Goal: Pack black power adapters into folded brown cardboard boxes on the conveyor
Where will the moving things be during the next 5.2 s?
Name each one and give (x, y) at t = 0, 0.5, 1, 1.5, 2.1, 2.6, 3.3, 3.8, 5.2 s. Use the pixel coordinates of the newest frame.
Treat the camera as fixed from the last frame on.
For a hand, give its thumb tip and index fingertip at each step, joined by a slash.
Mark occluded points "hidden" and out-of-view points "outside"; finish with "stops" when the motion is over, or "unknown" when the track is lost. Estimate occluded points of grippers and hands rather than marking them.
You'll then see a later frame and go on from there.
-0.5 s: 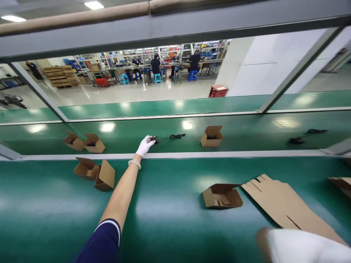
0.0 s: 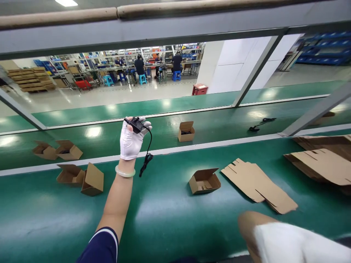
brown cardboard box: (205, 182) (205, 182) (205, 182) (205, 182) (206, 182) (207, 183) (205, 175) (165, 136) (101, 138)
black power adapter: (136, 125) (148, 135) (161, 152) (196, 175) (211, 179) (204, 177) (197, 173) (165, 138) (99, 138)
brown cardboard box: (258, 184) (258, 184) (258, 184) (258, 184) (258, 184) (258, 184) (258, 184) (251, 182) (173, 173)
left hand: (130, 123)/(133, 119) (139, 131)/(144, 124) (157, 148)/(157, 143) (187, 168)/(187, 164) (198, 185)/(199, 172) (196, 185)/(199, 174) (189, 180)/(192, 170) (158, 138)/(157, 133) (177, 149)/(179, 143)

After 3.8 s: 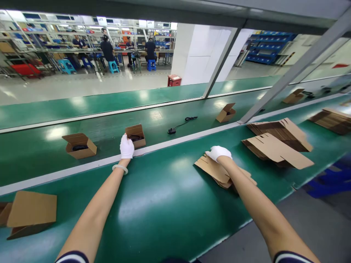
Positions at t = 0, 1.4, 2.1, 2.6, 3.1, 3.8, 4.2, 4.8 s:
brown cardboard box: (135, 136) outside stops
black power adapter: (135, 138) outside stops
brown cardboard box: (219, 170) (141, 186) (148, 176) (141, 189) (136, 160) (166, 153) (167, 157) (167, 157)
black power adapter: (172, 131) (172, 131) (172, 131) (172, 131) (172, 131) (99, 150) (78, 140) (107, 152)
left hand: (129, 138)/(127, 132) (147, 153)/(150, 144) (157, 175)/(153, 163) (156, 180)/(154, 164) (129, 143)/(132, 148) (108, 148)/(105, 145) (84, 136)/(96, 130) (111, 145)/(117, 142)
right hand: (207, 151)/(211, 152) (149, 168)/(151, 167) (162, 154)/(153, 146) (153, 168)/(147, 163) (148, 170)/(144, 168) (165, 160)/(165, 161) (125, 178)/(127, 155) (142, 158)/(139, 156)

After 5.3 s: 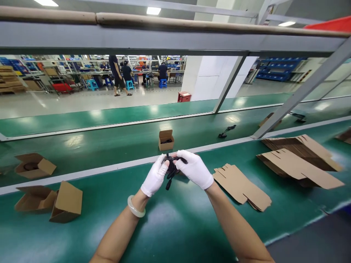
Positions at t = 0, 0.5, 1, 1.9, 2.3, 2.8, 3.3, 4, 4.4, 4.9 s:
brown cardboard box: (182, 175) (189, 163) (189, 165) (190, 163) (191, 159) (158, 138) (136, 144) stops
black power adapter: (171, 164) (187, 158) (188, 159) (187, 158) (171, 148) (158, 140) (135, 145) stops
brown cardboard box: (242, 186) (242, 186) (242, 186) (242, 186) (242, 186) (235, 184) (223, 186) (186, 182) (182, 181) (176, 187)
left hand: (167, 160)/(171, 153) (181, 164)/(184, 153) (178, 165)/(182, 156) (180, 164)/(183, 160) (181, 163)/(182, 161) (148, 139)/(148, 138) (168, 151)/(166, 146) (174, 157)/(180, 162) (170, 153)/(174, 162) (181, 178)/(180, 159)
right hand: (177, 158)/(172, 156) (187, 162)/(185, 162) (188, 162)/(184, 160) (188, 167)/(186, 166) (179, 173)/(184, 171) (227, 166)/(230, 169) (219, 162)/(221, 167) (188, 164)/(184, 160) (172, 169)/(176, 158) (175, 168)/(178, 173)

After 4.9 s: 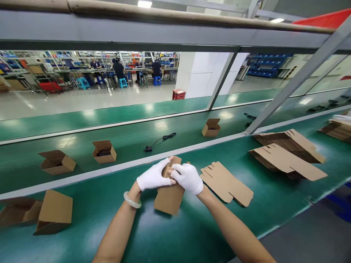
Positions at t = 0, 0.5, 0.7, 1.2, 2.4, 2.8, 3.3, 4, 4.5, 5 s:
brown cardboard box: (170, 188) (173, 181) (171, 185) (156, 188) (184, 154) (186, 158) (186, 158) (191, 160) (186, 161) (169, 137)
black power adapter: (148, 149) (148, 149) (148, 149) (148, 149) (110, 149) (128, 145) (160, 162) (186, 159) (184, 163) (168, 139)
left hand: (175, 179)/(174, 159) (176, 182)/(172, 171) (175, 183)/(171, 170) (160, 171)/(157, 165) (111, 148)/(111, 146) (118, 143)/(122, 139) (161, 160)/(161, 156) (182, 161)/(184, 151) (178, 155)/(181, 151) (162, 136)/(163, 135)
right hand: (169, 169)/(173, 173) (181, 163)/(173, 159) (179, 170)/(169, 161) (166, 165)/(161, 168) (171, 161)/(170, 158) (132, 184)/(132, 173) (165, 159)/(163, 157) (188, 161)/(187, 160) (202, 156)/(198, 157) (217, 163)/(218, 165)

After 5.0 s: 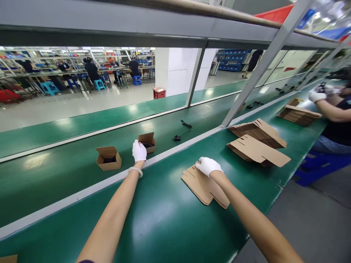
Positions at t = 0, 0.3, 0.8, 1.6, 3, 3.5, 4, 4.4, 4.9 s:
brown cardboard box: (147, 143) (137, 145) (124, 149) hidden hidden hidden hidden hidden hidden
black power adapter: (147, 145) hidden hidden outside stops
brown cardboard box: (206, 184) (205, 186) (197, 181) (139, 187) (146, 189) (142, 206) (117, 173) (145, 174) (159, 170)
black power adapter: (177, 138) (177, 138) (177, 138) (177, 138) (177, 138) (177, 138) (177, 138) (177, 138) (71, 187)
left hand: (139, 143)/(141, 141) (137, 145)/(134, 141) (136, 151)/(136, 147) (123, 164)/(136, 165) (146, 195)/(141, 181) (147, 201)/(143, 184) (108, 163)/(115, 164) (110, 169)/(108, 163) (98, 178)/(96, 173)
right hand: (199, 163)/(199, 165) (199, 163)/(201, 163) (190, 158)/(196, 160) (148, 166)/(142, 163) (159, 160)/(154, 158) (148, 188)/(137, 182) (141, 185)/(136, 182) (142, 184)/(139, 182) (154, 177)/(156, 176)

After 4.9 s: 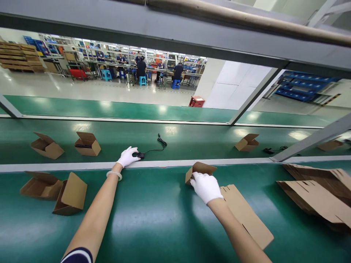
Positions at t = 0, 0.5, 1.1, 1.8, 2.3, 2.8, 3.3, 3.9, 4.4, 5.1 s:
brown cardboard box: (200, 173) (202, 174) (202, 174) (202, 174) (202, 174) (202, 174) (202, 174) (200, 177) (198, 179) (207, 184)
black power adapter: (138, 155) (151, 140) (159, 154) (161, 167) (203, 195) (215, 192) (220, 200) (214, 173) (209, 164) (204, 179)
left hand: (141, 157)/(140, 152) (139, 131)/(147, 132) (145, 143)/(151, 141) (155, 157)/(156, 154) (190, 180)/(187, 174) (201, 173)/(198, 172) (202, 188)/(199, 183) (195, 176)/(193, 163) (190, 176)/(193, 166) (198, 182)/(200, 172)
right hand: (194, 177)/(194, 178) (155, 185)/(154, 164) (154, 209)/(149, 195) (164, 196)/(162, 197) (190, 192)/(186, 178) (198, 190)/(199, 175) (209, 190)/(203, 183) (209, 169)/(204, 166) (205, 170)/(199, 165) (205, 186)/(203, 190)

